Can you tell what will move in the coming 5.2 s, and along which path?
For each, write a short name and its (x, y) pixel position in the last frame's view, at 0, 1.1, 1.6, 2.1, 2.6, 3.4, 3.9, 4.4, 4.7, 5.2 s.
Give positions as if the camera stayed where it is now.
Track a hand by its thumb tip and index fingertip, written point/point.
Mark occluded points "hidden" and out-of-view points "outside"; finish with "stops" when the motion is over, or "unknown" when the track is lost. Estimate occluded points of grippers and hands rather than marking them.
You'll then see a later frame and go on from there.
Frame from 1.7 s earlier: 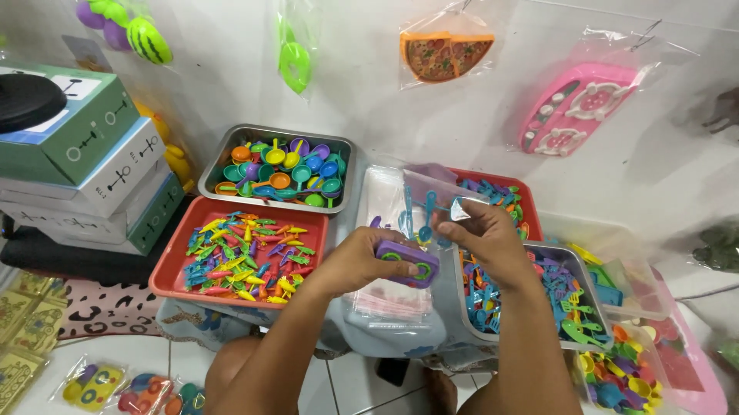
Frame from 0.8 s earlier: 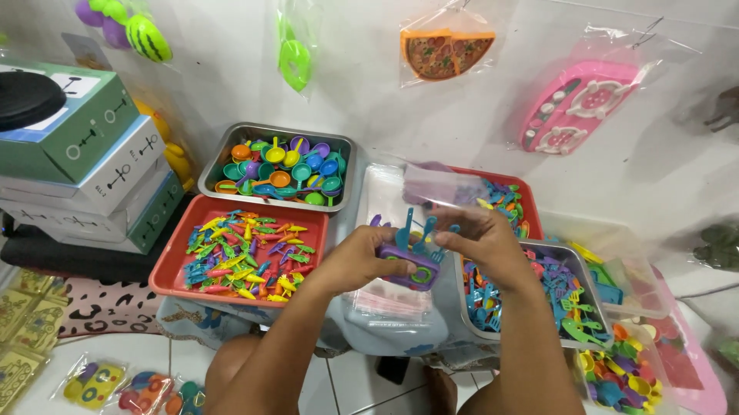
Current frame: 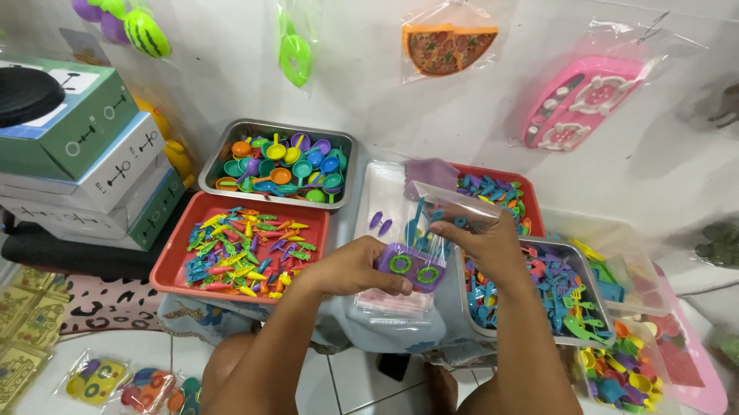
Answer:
clear plastic bag: (434, 233) (440, 228) (438, 227) (441, 226) (444, 227) (445, 222) (444, 221) (439, 223) (445, 214) (434, 211)
purple toy stove: (413, 267) (412, 263) (415, 257) (415, 253) (417, 266) (414, 252) (421, 256) (419, 249) (421, 250) (417, 240)
blue toy utensils: (425, 225) (431, 230) (428, 223) (429, 220) (440, 234) (434, 222) (436, 228) (425, 219) (435, 226) (416, 218)
left hand: (399, 288)/(406, 279) (403, 285)/(408, 275) (404, 282)/(408, 273) (405, 275)/(413, 255) (407, 282)/(415, 270) (406, 276)/(409, 259) (413, 276)/(421, 259) (411, 276)/(419, 253) (412, 275)/(420, 255) (409, 260)/(415, 242)
right hand: (435, 233)/(440, 226) (452, 218)/(453, 198) (421, 215)/(432, 204) (451, 206)/(433, 196) (482, 198)/(464, 192) (458, 207)/(457, 197) (475, 208)/(474, 182) (448, 219)/(447, 209) (470, 203)/(471, 182) (444, 211)/(440, 201)

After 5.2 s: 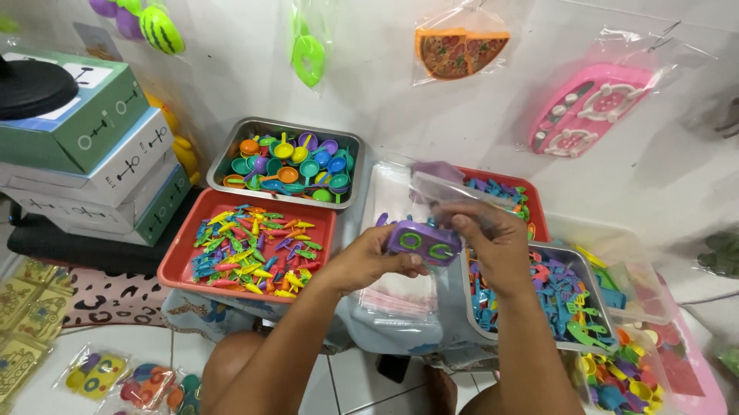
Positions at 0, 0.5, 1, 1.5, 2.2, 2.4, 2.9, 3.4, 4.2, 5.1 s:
clear plastic bag: (443, 214) (435, 218) (445, 218) (397, 230) (375, 205) (379, 216) (407, 213) (410, 223) stops
purple toy stove: (425, 243) (419, 238) (417, 244) (399, 265) (378, 245) (382, 255) (397, 261) (395, 269) stops
yellow toy pot: hidden hidden hidden hidden (429, 240) (429, 243) (489, 235) (476, 194) (462, 192) (400, 208)
left hand: (416, 262)/(423, 245) (413, 255)/(416, 241) (411, 263)/(417, 247) (399, 220)/(409, 199) (381, 196)/(392, 181) (388, 200)/(395, 178) (410, 216)/(410, 174) (399, 205)/(407, 192) (418, 222)/(419, 212) (417, 222)/(410, 192)
right hand: (453, 215)/(449, 205) (459, 217)/(458, 208) (475, 212)/(466, 184) (405, 241)/(396, 227) (438, 241)/(440, 234) (437, 239)/(440, 235) (477, 226)/(462, 216) (479, 192)/(475, 173) (473, 196)/(472, 188) (424, 237)/(474, 161)

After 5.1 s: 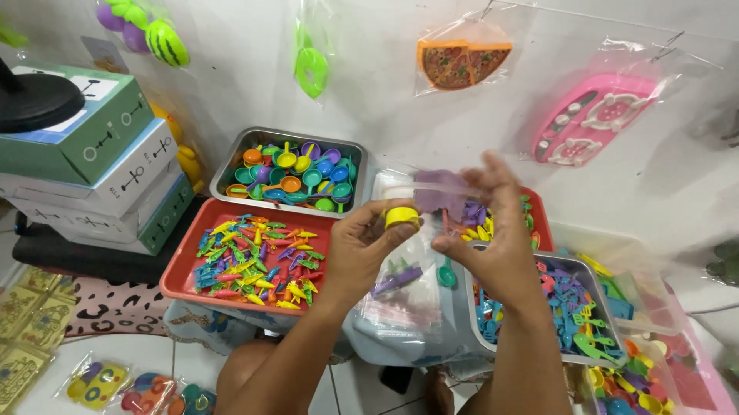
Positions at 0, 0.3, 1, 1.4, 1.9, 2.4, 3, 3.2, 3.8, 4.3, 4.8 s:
clear plastic bag: (413, 233) (413, 234) (443, 241) (432, 229) (415, 183) (406, 208) (461, 233) (461, 232) (436, 231) (418, 223) (349, 149)
purple toy stove: (396, 281) (395, 285) (424, 282) (412, 267) (384, 240) (387, 249) (415, 282) (415, 283) (413, 274) (405, 262) (351, 221)
yellow toy pot: (401, 217) (396, 215) (412, 256) (397, 237) (366, 224) (373, 229) (405, 257) (407, 259) (401, 242) (392, 230) (330, 195)
teal toy pan: (447, 276) (447, 276) (447, 276) (447, 276) (450, 252) (452, 237) (536, 194) (518, 215) (440, 243) (421, 239) (359, 196)
left hand: (418, 231)/(411, 201) (404, 226)/(397, 190) (432, 274)/(435, 233) (419, 257)/(420, 235) (384, 238)/(383, 218) (390, 244)/(391, 223) (420, 279)/(424, 256) (421, 279)/(427, 258) (421, 261)/(420, 235) (413, 246)/(408, 225) (354, 193)/(342, 184)
right hand: (425, 247)/(476, 170) (432, 228)/(430, 219) (471, 206)/(467, 199) (499, 193)/(483, 179) (456, 252)/(455, 263) (461, 223)/(462, 222) (543, 200)/(545, 193) (514, 212)/(513, 203) (471, 221)/(483, 183) (428, 233)/(426, 216) (417, 263)/(408, 247)

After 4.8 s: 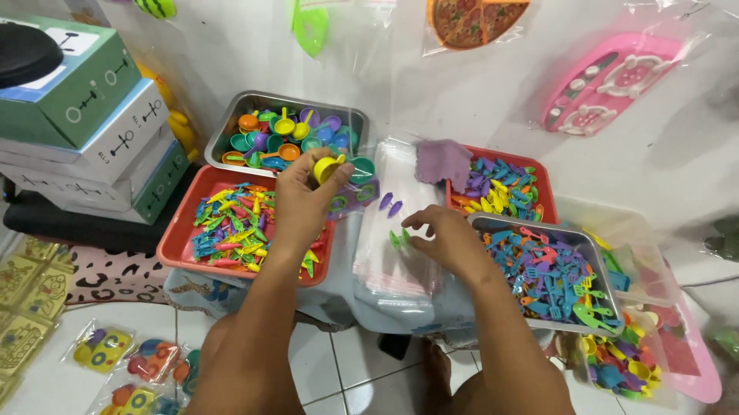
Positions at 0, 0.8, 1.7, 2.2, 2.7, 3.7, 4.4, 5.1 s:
clear plastic bag: (349, 121) (404, 178) (470, 220) (407, 134) (415, 158) (417, 165) (392, 143) (387, 152)
purple toy stove: (350, 198) (376, 225) (412, 268) (381, 210) (382, 228) (390, 232) (374, 204) (372, 218)
yellow toy pot: (328, 171) (366, 198) (411, 242) (360, 183) (370, 195) (378, 197) (352, 174) (356, 186)
teal toy pan: (360, 171) (393, 209) (429, 261) (390, 189) (398, 206) (410, 209) (384, 180) (386, 197)
pair of small green toy vegetables: (400, 239) (485, 157) (460, 248) (406, 165) (416, 186) (425, 188) (392, 165) (396, 183)
left hand: (353, 169)/(341, 159) (386, 211)/(381, 195) (424, 260)/(426, 241) (387, 194)/(377, 174) (392, 205)/(388, 182) (402, 206)/(400, 184) (375, 179)/(370, 158) (385, 192)/(380, 168)
right hand: (416, 242)/(407, 225) (497, 174)/(496, 164) (523, 202)/(520, 185) (458, 185)/(461, 172) (431, 187)/(430, 186) (431, 195)/(434, 184) (427, 193)/(430, 177) (403, 222)/(402, 219)

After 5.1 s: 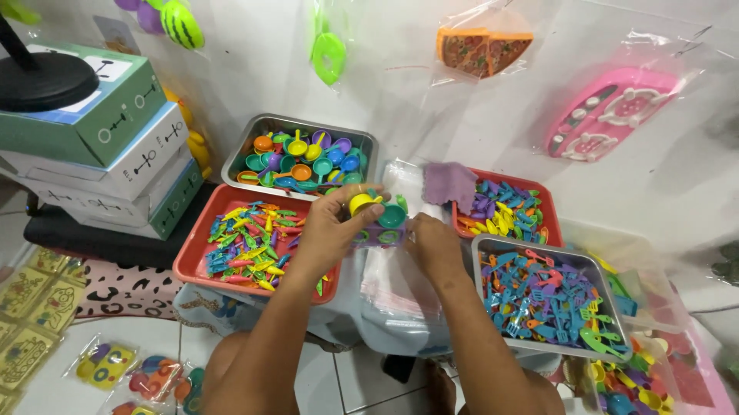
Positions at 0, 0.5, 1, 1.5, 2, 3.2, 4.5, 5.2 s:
clear plastic bag: (393, 173) (393, 161) (397, 175) (410, 188) (465, 225) (458, 211) (433, 222) (432, 218)
purple toy stove: (378, 236) (376, 232) (379, 236) (378, 238) hidden (403, 269) (424, 264) (421, 264)
yellow toy pot: (363, 205) (360, 201) (365, 203) (368, 208) (392, 237) (404, 233) (414, 249) (412, 248)
teal toy pan: (391, 216) (389, 212) (392, 215) (392, 221) (408, 251) (426, 256) (438, 256) (436, 255)
pair of purple toy eggplants: hidden (406, 242) (408, 238) (425, 212) (563, 216) (446, 237) hidden hidden
left hand: (390, 211)/(386, 188) (386, 206)/(381, 184) (391, 209)/(386, 189) (391, 218)/(386, 196) (404, 252)/(404, 232) (422, 249)/(423, 227) (419, 223)/(417, 208) (412, 221)/(407, 203)
right hand: (409, 240)/(408, 237) (417, 241)/(414, 242) (417, 253)/(409, 236) (433, 223)/(434, 218) (568, 236)/(574, 218) (476, 212)/(475, 196) (461, 233)/(459, 225) (470, 225)/(478, 207)

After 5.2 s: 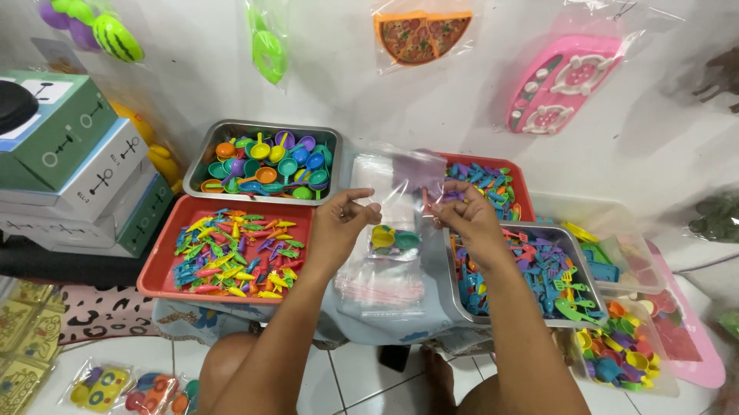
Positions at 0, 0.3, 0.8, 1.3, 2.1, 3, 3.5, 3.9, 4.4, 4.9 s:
clear plastic bag: (398, 205) (399, 211) (392, 226) (406, 230) (401, 216) (387, 224) (388, 221) (389, 221) (384, 219) (393, 223)
purple toy stove: (393, 251) (393, 251) (390, 244) (405, 250) (408, 235) (382, 251) (387, 246) (390, 242) stops
yellow toy pot: (382, 236) (384, 235) (380, 229) (395, 239) (382, 210) (382, 215) (383, 219) (383, 219) (368, 204) (375, 212)
teal toy pan: (406, 241) (408, 237) (403, 233) (420, 236) (408, 202) hidden hidden hidden (397, 200) (405, 206)
left hand: (377, 209)/(372, 193) (374, 206)/(364, 179) (378, 222)/(373, 196) (399, 240)/(383, 194) (398, 236)/(399, 220) (368, 215)/(402, 206) (374, 215)/(399, 197) (374, 215)/(398, 197) (372, 213)/(382, 200) (398, 248)/(390, 226)
right hand: (436, 207)/(444, 189) (428, 213)/(428, 199) (429, 222)/(428, 208) (438, 208)/(436, 198) (469, 203)/(433, 191) (371, 254)/(372, 187) (379, 251)/(377, 188) (380, 250)/(378, 189) (412, 228)/(437, 169) (418, 227)/(419, 218)

